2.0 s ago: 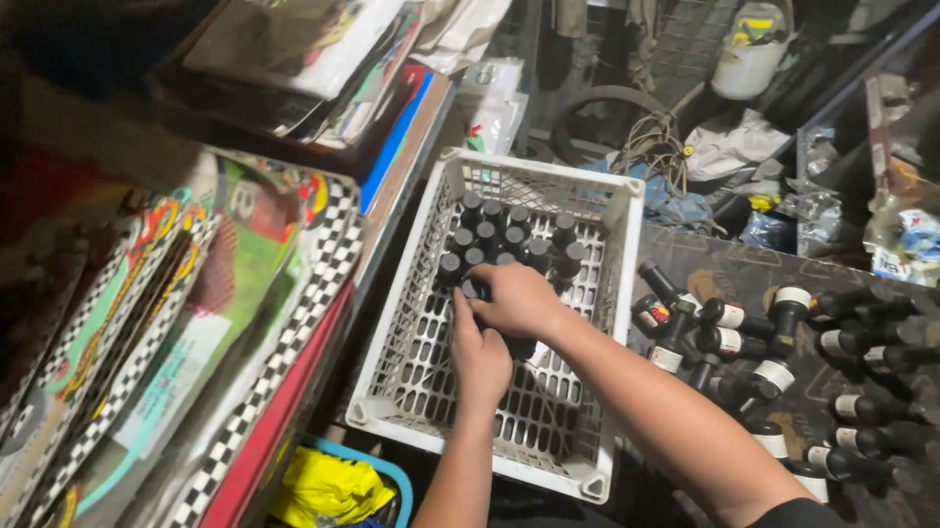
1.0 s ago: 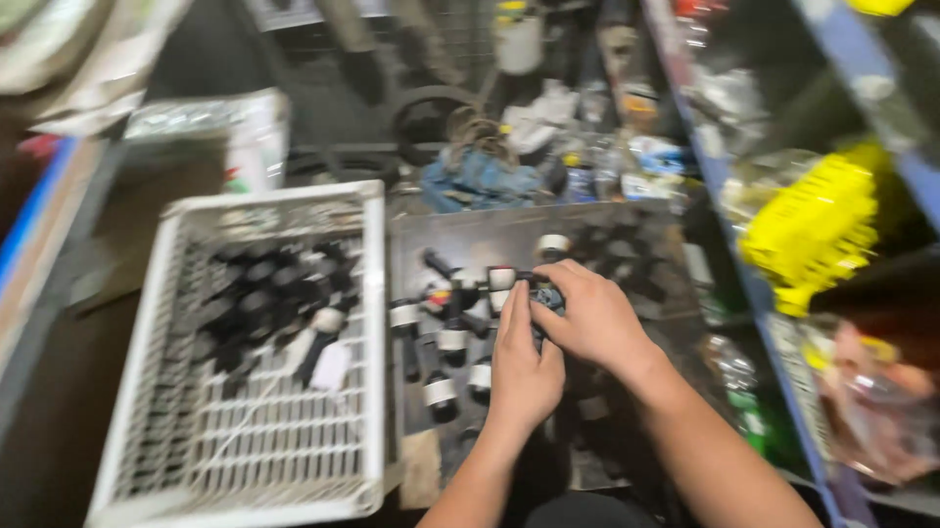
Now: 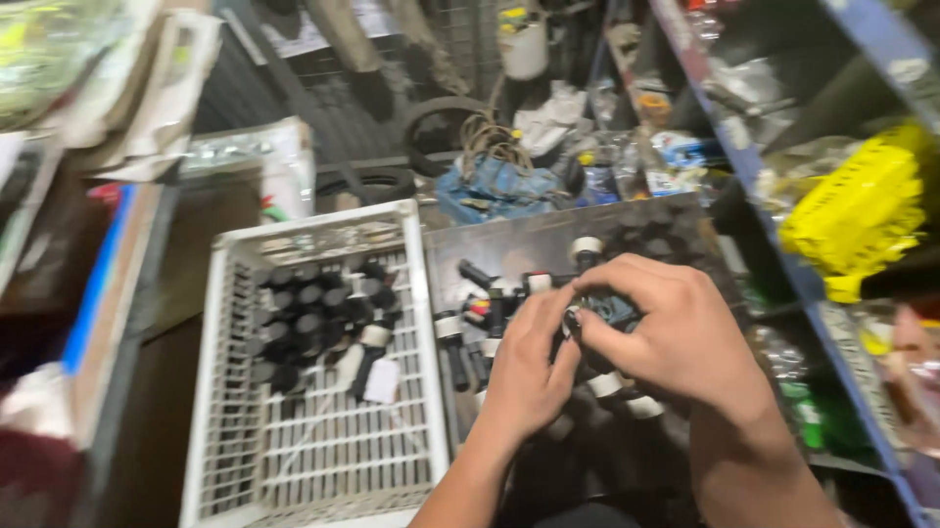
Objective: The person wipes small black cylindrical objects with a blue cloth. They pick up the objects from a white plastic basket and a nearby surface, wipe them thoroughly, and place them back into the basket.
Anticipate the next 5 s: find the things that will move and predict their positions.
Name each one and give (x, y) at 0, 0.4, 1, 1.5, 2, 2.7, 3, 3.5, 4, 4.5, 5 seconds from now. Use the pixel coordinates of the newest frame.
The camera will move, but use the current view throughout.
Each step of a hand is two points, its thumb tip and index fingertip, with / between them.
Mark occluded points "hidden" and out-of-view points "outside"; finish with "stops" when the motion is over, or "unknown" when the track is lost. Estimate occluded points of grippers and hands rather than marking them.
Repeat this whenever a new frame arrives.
blue cloth: (605, 309) (490, 339) (609, 304) (573, 312) (541, 354) (658, 343) (628, 335) (529, 367) (575, 369) (642, 312) (554, 323)
small black bottle: (574, 320) (469, 313) (585, 286) (540, 290) (499, 311) (661, 320) (612, 328) (480, 330) (550, 313) (626, 332) (515, 311)
left hand: (576, 336)/(580, 283) (457, 342)/(461, 298) (575, 330)/(576, 280) (534, 321)/(544, 283) (478, 329)/(505, 273) (627, 346)/(635, 283) (597, 352)/(607, 302) (500, 339)/(486, 304) (526, 315)/(536, 297) (603, 321)/(620, 308) (521, 325)/(514, 312)
right hand: (579, 313)/(575, 291) (474, 385)/(478, 317) (599, 362)/(601, 290) (554, 374)/(569, 318) (525, 404)/(526, 379) (648, 371)/(654, 324) (614, 347)/(621, 325) (514, 417)/(520, 398) (567, 410)/(572, 379) (635, 335)/(644, 302) (552, 345)/(555, 314)

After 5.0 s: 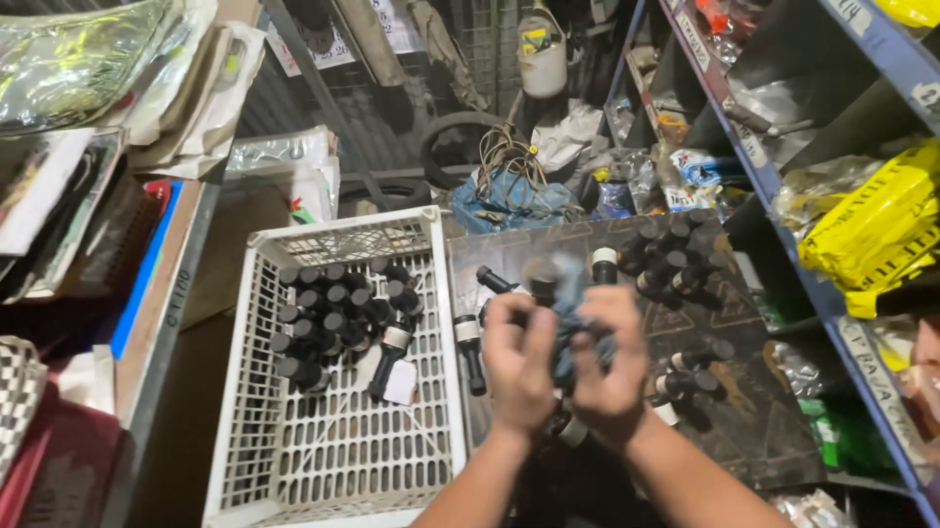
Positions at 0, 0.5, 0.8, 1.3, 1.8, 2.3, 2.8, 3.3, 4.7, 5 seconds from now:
blue cloth: (577, 320) (584, 334) (682, 318) (715, 326) (626, 293) (600, 312) (736, 322) (660, 329) (709, 319) (639, 338)
small black bottle: (542, 305) (547, 299) (644, 299) (679, 283) (594, 297) (559, 286) (698, 302) (614, 283) (664, 296) (608, 295)
left hand: (546, 320)/(538, 309) (556, 317)/(545, 298) (660, 316)/(636, 294) (700, 301)/(680, 289) (593, 306)/(593, 309) (580, 299)/(549, 268) (705, 321)/(688, 307) (623, 302)/(593, 274) (669, 320)/(656, 299) (600, 311)/(605, 294)
right hand: (575, 340)/(579, 311) (575, 360)/(587, 329) (680, 345)/(674, 316) (704, 351)/(712, 326) (617, 309)/(632, 278) (594, 338)/(594, 301) (719, 338)/(730, 305) (623, 397)/(631, 342) (702, 341)/(708, 327) (617, 395)/(626, 360)

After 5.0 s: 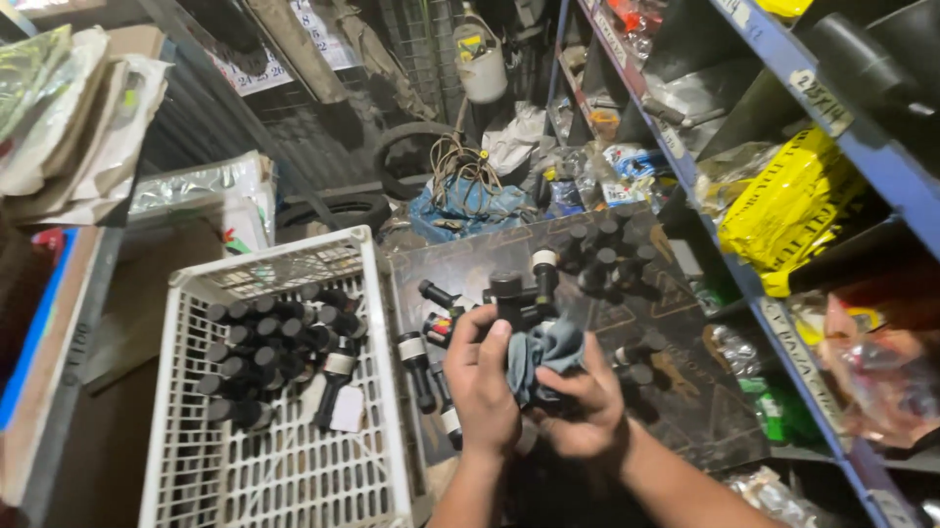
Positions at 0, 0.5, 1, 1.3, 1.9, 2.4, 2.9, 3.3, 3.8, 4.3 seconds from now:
blue cloth: (545, 353) (532, 383) (636, 320) (621, 335) (508, 323) (537, 349) (622, 333) (561, 315) (471, 337) (546, 354)
small black bottle: (508, 315) (484, 330) (600, 347) (591, 320) (454, 341) (480, 326) (599, 322) (524, 329) (421, 335) (502, 304)
left hand: (500, 333)/(507, 313) (484, 354)/(486, 326) (601, 341)/(589, 319) (598, 325)/(572, 301) (468, 359)/(459, 340) (501, 341)/(487, 320) (590, 342)/(584, 321) (530, 347)/(516, 316) (423, 337)/(437, 317) (490, 302)/(490, 280)
right hand: (530, 412)/(532, 378) (515, 396)/(517, 372) (610, 387)/(627, 341) (621, 403)/(618, 377) (497, 366)/(503, 331) (530, 393)/(547, 346) (626, 373)/(616, 340) (560, 359)/(550, 322) (466, 370)/(477, 334) (531, 374)/(521, 354)

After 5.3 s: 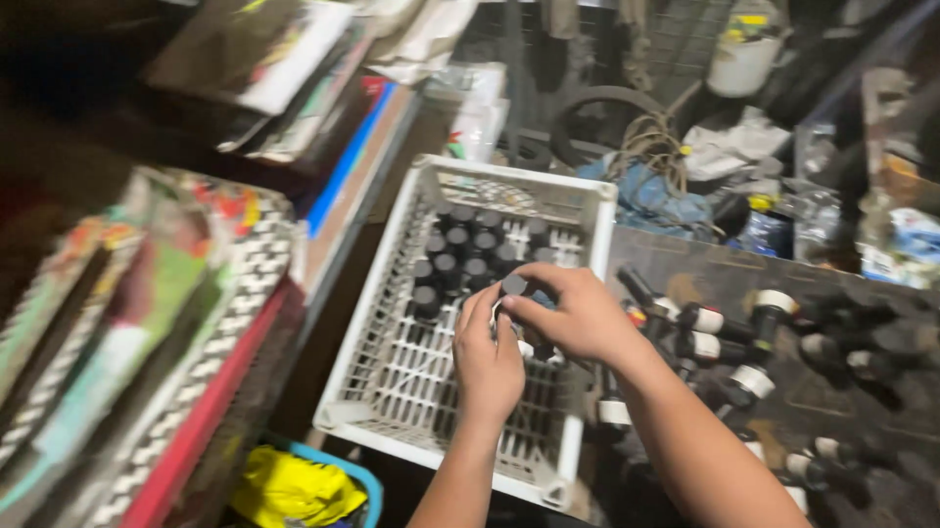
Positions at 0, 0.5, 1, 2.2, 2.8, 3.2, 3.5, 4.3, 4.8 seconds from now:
blue cloth: (538, 305) (480, 302) (771, 369) (926, 444) outside (834, 415) (760, 367) outside outside
small black bottle: (519, 305) (469, 303) (462, 299) stops
small black bottle: hidden hidden hidden (931, 463) outside (790, 364) (706, 367) (882, 429) (915, 449)
left hand: (507, 319)/(505, 289) (475, 327)/(454, 292) (780, 397)/(760, 340) outside outside (784, 374)/(803, 339) (701, 386)/(732, 357) (888, 432)/(882, 406) (930, 466)/(937, 442)
right hand: (508, 308)/(513, 284) (469, 307)/(474, 283) (770, 359)/(766, 332) (925, 462)/outside outside (824, 436)/(828, 405) (735, 378)/(782, 361) (937, 475)/outside outside

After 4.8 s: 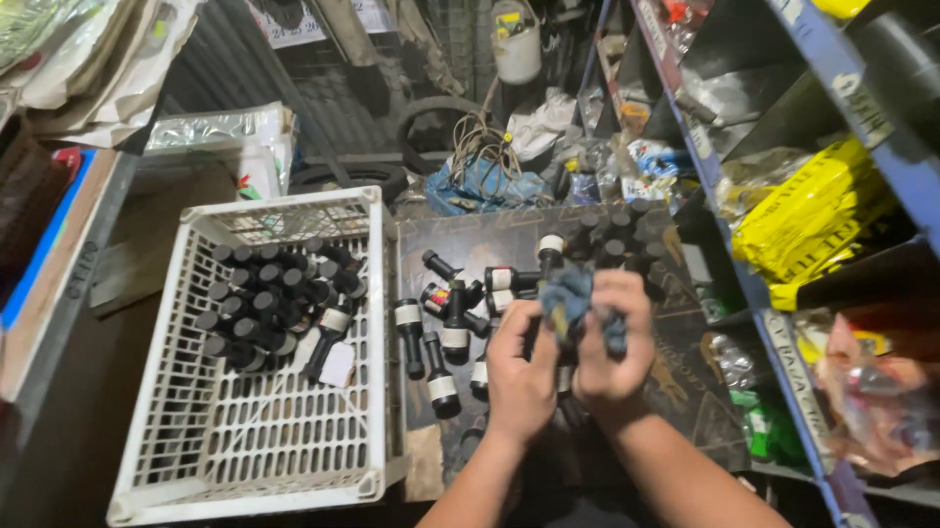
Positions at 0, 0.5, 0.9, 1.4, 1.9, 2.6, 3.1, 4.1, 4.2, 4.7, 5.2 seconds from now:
blue cloth: (576, 304) (436, 359) (484, 313) (555, 305) (459, 316) (512, 293) (560, 336) (497, 311) (503, 323) (598, 352) (516, 309)
small black bottle: (546, 323) (414, 304) (439, 308) (506, 294) (434, 270) (489, 267) (493, 272) (446, 271) (465, 258) (544, 282) (460, 271)
left hand: (551, 331)/(554, 311) (401, 313)/(409, 289) (442, 326)/(435, 299) (519, 317)/(501, 283) (426, 292)/(436, 261) (484, 283)/(504, 274) (522, 295)/(496, 268) (462, 290)/(454, 283) (469, 276)/(476, 260) (562, 294)/(554, 280) (475, 287)/(465, 282)
right hand: (576, 326)/(584, 305) (432, 366)/(421, 344) (478, 363)/(479, 290) (578, 345)/(579, 260) (441, 380)/(454, 320) (507, 303)/(509, 264) (552, 345)/(543, 306) (480, 317)/(489, 274) (487, 336)/(497, 294) (580, 356)/(583, 315) (501, 319)/(504, 276)

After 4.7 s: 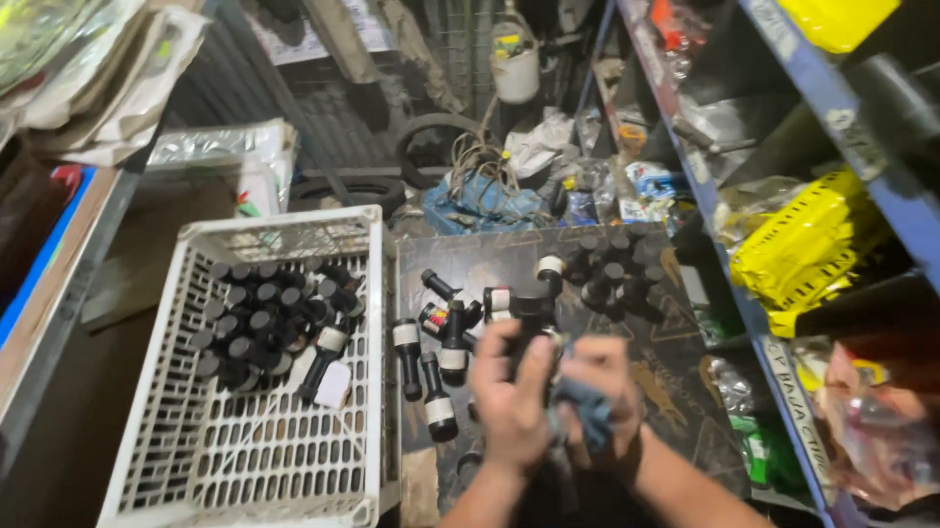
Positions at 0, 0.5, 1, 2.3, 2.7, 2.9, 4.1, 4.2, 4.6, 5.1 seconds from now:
blue cloth: (580, 406) (498, 361) (464, 389) (486, 377) (455, 384) (490, 372) (486, 372) (485, 342) (439, 384) (593, 373)
small black bottle: (526, 334) (442, 321) (424, 310) (441, 306) (434, 318) (457, 325) (435, 303) (445, 329) (409, 317) (546, 351)
left hand: (544, 347)/(537, 331) (456, 339)/(447, 331) (429, 332)/(420, 306) (449, 330)/(435, 302) (430, 340)/(435, 312) (449, 354)/(456, 324) (447, 326)/(430, 298) (439, 342)/(440, 315) (405, 339)/(400, 303) (553, 371)/(547, 342)
right hand: (562, 409)/(565, 368) (483, 370)/(486, 326) (453, 394)/(454, 358) (481, 399)/(489, 358) (455, 417)/(450, 375) (464, 412)/(466, 385) (491, 409)/(476, 362) (477, 378)/(479, 320) (425, 426)/(435, 354) (593, 373)/(595, 324)

